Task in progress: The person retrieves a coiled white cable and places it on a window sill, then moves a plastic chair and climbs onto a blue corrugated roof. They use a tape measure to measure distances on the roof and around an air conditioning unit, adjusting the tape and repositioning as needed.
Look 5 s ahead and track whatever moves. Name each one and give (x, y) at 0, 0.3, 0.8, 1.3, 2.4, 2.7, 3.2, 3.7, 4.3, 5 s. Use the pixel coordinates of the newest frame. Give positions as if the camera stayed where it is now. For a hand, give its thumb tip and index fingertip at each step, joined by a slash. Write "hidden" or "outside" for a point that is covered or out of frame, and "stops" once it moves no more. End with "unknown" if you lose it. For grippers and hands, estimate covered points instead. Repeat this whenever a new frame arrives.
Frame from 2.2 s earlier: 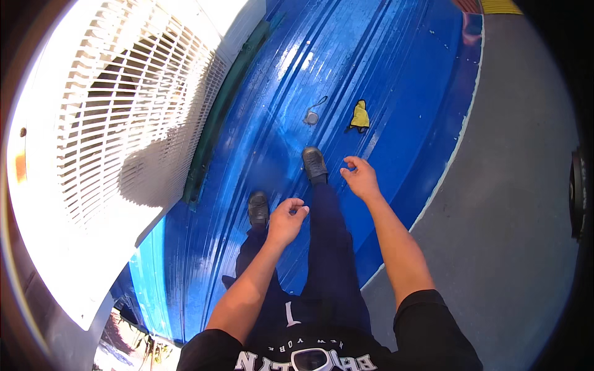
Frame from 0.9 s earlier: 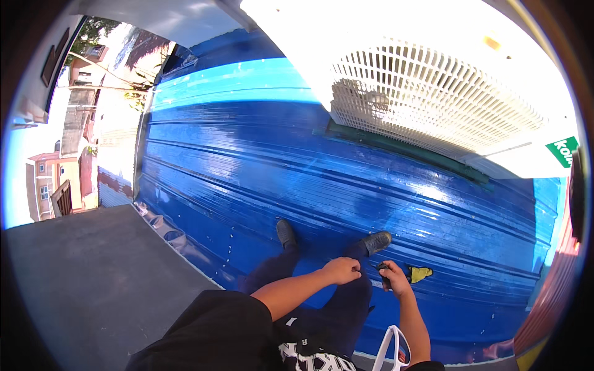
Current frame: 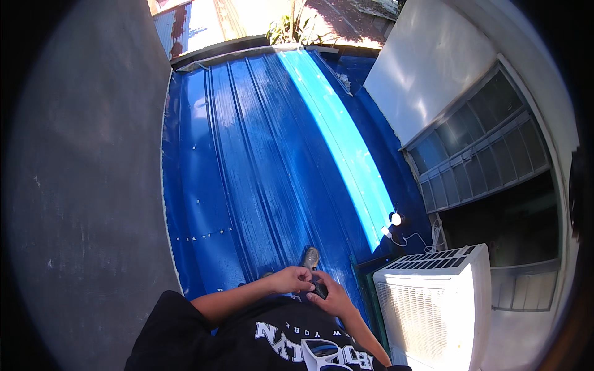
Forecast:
black tape measure with green blade: (319, 289) (352, 258) (372, 218) (371, 206) (365, 123) (365, 123) (376, 93) (390, 47) (391, 57) (410, 70)
left hand: (313, 287)/(309, 284) (303, 214)/(297, 213) (236, 224)/(236, 231) (238, 154)/(236, 158) (253, 105)/(251, 108) (264, 67)/(262, 69) (290, 50)/(288, 52) (296, 53)/(293, 55) (305, 43)/(303, 45) (292, 7)/(289, 7)
right hand: (308, 296)/(316, 271) (345, 263)/(341, 244) (367, 207)/(363, 208) (365, 188)/(365, 191) (361, 107)/(360, 109) (361, 106)/(361, 108) (372, 78)/(372, 81) (381, 35)/(383, 33) (386, 47)/(389, 46) (404, 55)/(408, 58)

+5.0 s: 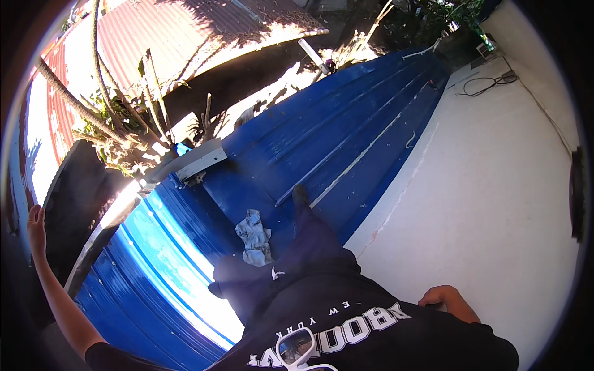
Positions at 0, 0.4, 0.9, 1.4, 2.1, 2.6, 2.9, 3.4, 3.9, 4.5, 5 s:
black tape measure with green blade: (418, 261) (425, 220) (454, 216) (415, 196) (448, 106) (483, 68) (473, 81) (459, 98) (446, 94) (447, 97) (445, 92)
left hand: (42, 214)/(41, 212) (214, 292)/(213, 294) (297, 117)/(292, 119) (297, 126)/(293, 129) (383, 65)/(380, 65) (363, 82)/(361, 84) (379, 66)/(376, 65) (400, 67)/(398, 67) (400, 70)/(397, 70) (410, 52)/(408, 52) (417, 60)/(414, 60)
right hand: (419, 306)/(425, 305) (421, 219)/(424, 222) (453, 213)/(451, 213) (413, 189)/(410, 194) (447, 106)/(446, 102) (483, 69)/(486, 66) unknown

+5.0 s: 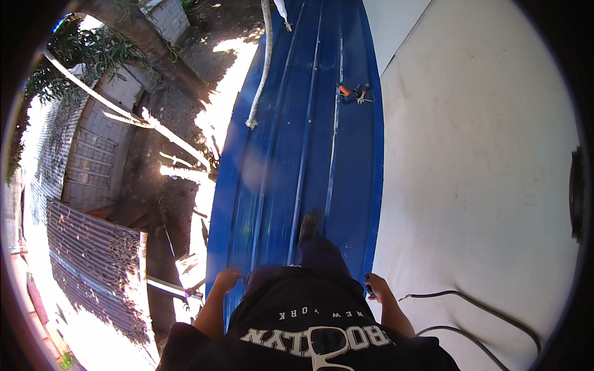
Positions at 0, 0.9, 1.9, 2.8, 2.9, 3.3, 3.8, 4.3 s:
black tape measure with green blade: (370, 288) (364, 138) (342, 104) (294, 132) (289, 132) (288, 132) (275, 129) (280, 131)
left hand: (241, 275)/(239, 275) (287, 86)/(289, 90) (334, 77)/(333, 81) (292, 123)/(286, 124) (291, 121)/(285, 122) (289, 112)/(285, 114) (277, 118)/(278, 124) (282, 125)/(285, 126)
right hand: (364, 282)/(365, 277) (360, 153)/(357, 140) (338, 101)/(338, 105) (292, 126)/(293, 128) (288, 126)/(288, 127) (285, 127)/(285, 127) (278, 123)/(278, 126) (284, 119)/(284, 122)

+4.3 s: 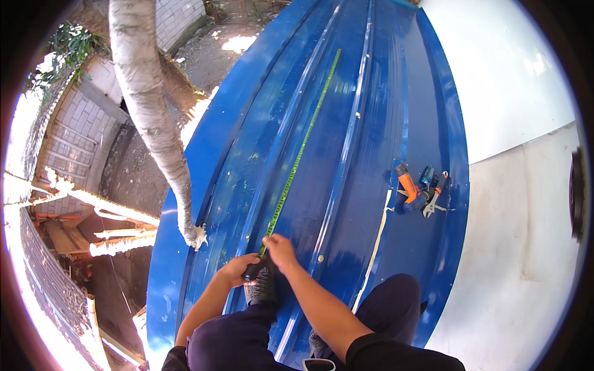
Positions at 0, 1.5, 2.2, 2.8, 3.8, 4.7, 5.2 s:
black tape measure with green blade: (251, 270) (236, 291) (237, 291) (238, 291) (242, 289) (243, 285) (245, 290)
left hand: (258, 259)/(264, 258) (242, 278)/(243, 279) (242, 279)/(243, 279) (243, 278)/(244, 280) (245, 277)/(246, 278) (247, 265)/(247, 265) (252, 286)/(248, 281)
right hand: (265, 237)/(266, 245) (271, 190)/(273, 191) stops

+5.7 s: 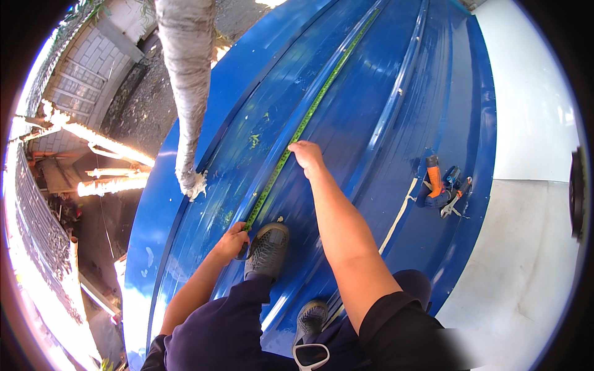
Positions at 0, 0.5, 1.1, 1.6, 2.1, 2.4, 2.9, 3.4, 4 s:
black tape measure with green blade: (241, 245) (241, 235) (244, 236) (247, 235) (247, 234) (247, 234) (271, 246) (305, 255) (312, 278)
left hand: (246, 236)/(250, 229) (249, 217)/(252, 226) (252, 217)/(254, 226) (253, 216)/(256, 224) (253, 215)/(257, 223) (254, 217)/(257, 223) (282, 230)/(285, 236) (316, 227)/(312, 225) (334, 228)/(328, 229)
right hand: (289, 146)/(290, 147) (289, 147)/(290, 150) (288, 147)/(291, 149) (288, 144)/(291, 145) (289, 144)/(293, 145) (289, 144)/(293, 145) (315, 165)/(311, 171) (313, 239)/(307, 236) (318, 261)/(316, 264)

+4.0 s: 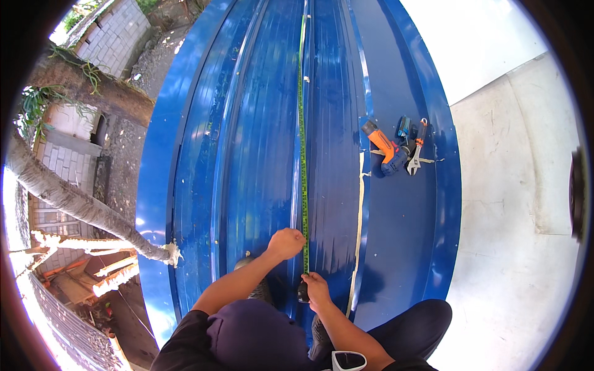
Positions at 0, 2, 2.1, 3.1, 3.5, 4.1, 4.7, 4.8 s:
left hand: (302, 239)/(299, 242) (294, 250)/(289, 247) (295, 251)/(290, 248) (298, 255)/(290, 245) (297, 255)/(289, 245) (286, 255)/(281, 245) (226, 322)/(219, 317) (226, 321)/(219, 317)

